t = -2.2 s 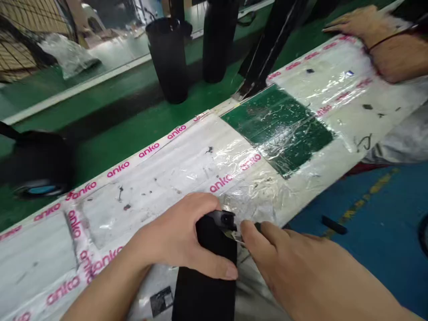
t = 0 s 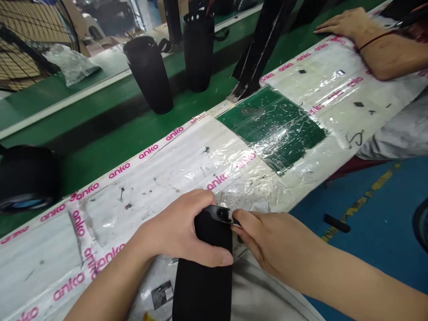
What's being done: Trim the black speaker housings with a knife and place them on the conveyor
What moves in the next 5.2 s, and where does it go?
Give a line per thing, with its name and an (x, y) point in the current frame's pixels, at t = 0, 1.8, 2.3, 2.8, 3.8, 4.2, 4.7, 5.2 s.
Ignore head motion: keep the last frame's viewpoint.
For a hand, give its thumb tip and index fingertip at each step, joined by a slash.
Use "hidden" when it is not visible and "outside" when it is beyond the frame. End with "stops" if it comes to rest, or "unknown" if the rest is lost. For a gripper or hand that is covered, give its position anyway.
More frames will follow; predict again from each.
blue utility knife: (237, 221) hidden hidden (259, 232) (239, 236) (235, 226) (260, 232) (291, 241)
black speaker housing: (206, 267) (93, 133) (68, 136) stops
black speaker housing: (150, 75) (150, 75) (135, 81) (194, 257) (192, 251) (197, 248) (195, 269) (190, 257)
left hand: (234, 261)/(204, 221) (87, 98)/(70, 87) (149, 95)/(118, 67) (210, 249)/(202, 196) (223, 257)/(215, 210) (216, 249)/(209, 216) (226, 255)/(217, 220) (218, 249)/(203, 204)

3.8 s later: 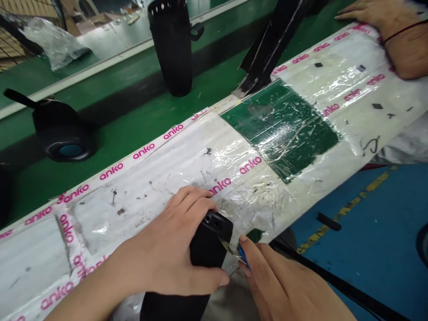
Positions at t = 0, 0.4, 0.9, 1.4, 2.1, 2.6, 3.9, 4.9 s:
blue utility knife: (242, 254) (239, 241) (266, 252) (303, 268) (277, 259) (278, 269) (247, 239) (237, 257)
black speaker housing: (191, 272) (195, 267) (194, 297) (189, 283) (213, 296) (220, 294) (201, 278) (180, 294)
left hand: (225, 280)/(217, 225) (217, 270)/(210, 230) (229, 278)/(219, 237) (220, 272)/(204, 215) (226, 288)/(220, 212) (234, 287)/(201, 222) (224, 272)/(220, 226) (216, 294)/(200, 225)
right hand: (255, 265)/(236, 239) (259, 245)/(236, 233) unknown

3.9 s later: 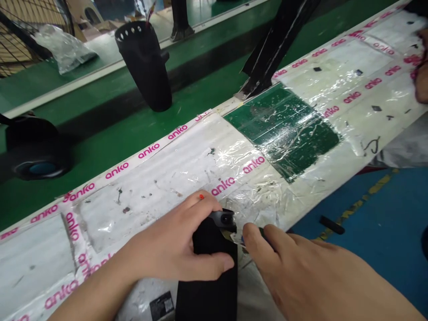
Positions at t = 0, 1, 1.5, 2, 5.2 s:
blue utility knife: (253, 236) (243, 252) (243, 253) (241, 250) hidden
black speaker housing: (209, 272) (186, 279) (187, 275) (188, 275) (7, 154)
black speaker housing: (145, 67) (145, 67) (145, 67) (145, 67) (163, 236)
left hand: (231, 267)/(225, 223) (224, 288)/(206, 221) (207, 282)/(207, 219) (208, 282)/(207, 220) (147, 278)/(137, 170)
right hand: (279, 265)/(243, 232) (248, 251)/(234, 244) (252, 252)/(237, 239) (257, 250)/(238, 239) unknown

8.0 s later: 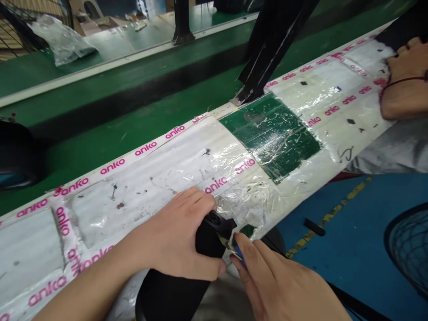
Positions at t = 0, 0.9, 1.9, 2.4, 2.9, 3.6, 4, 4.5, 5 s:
blue utility knife: (238, 253) (237, 242) (236, 241) (237, 237) (242, 236) (242, 241) (242, 243) (240, 242) (239, 240)
black speaker housing: (184, 276) (186, 271) (186, 275) (191, 275) (192, 290) (194, 277) (198, 271) (200, 267) (202, 264)
left hand: (215, 263)/(206, 229) (219, 259)/(208, 230) (221, 262)/(207, 229) (218, 253)/(210, 231) (226, 255)/(208, 230) (223, 254)/(210, 232) stops
right hand: (251, 260)/(235, 236) (258, 255)/(236, 239) (253, 248)/(233, 235) (259, 255)/(237, 239) (257, 249)/(248, 248) (257, 249)/(236, 235) (252, 248)/(233, 234) (254, 246)/(234, 233) (264, 253)/(237, 233)

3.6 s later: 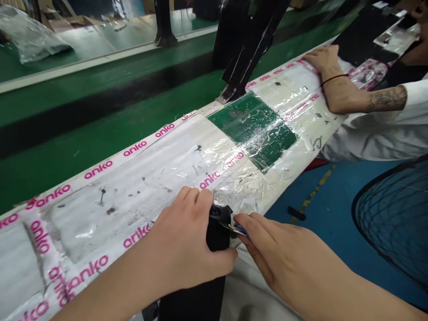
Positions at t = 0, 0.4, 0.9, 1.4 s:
black speaker housing: (199, 272) (201, 265) (203, 261) (205, 257)

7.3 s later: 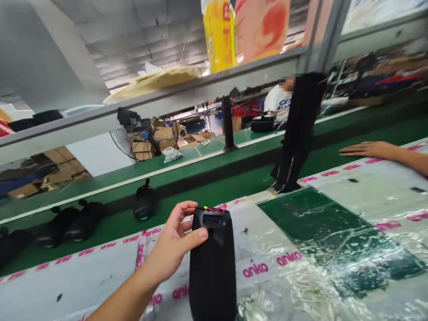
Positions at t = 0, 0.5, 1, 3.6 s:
black speaker housing: (213, 265) outside outside outside
left hand: (207, 226)/(197, 207) (204, 289)/(196, 252) (228, 307)/(212, 264) outside/(238, 291)

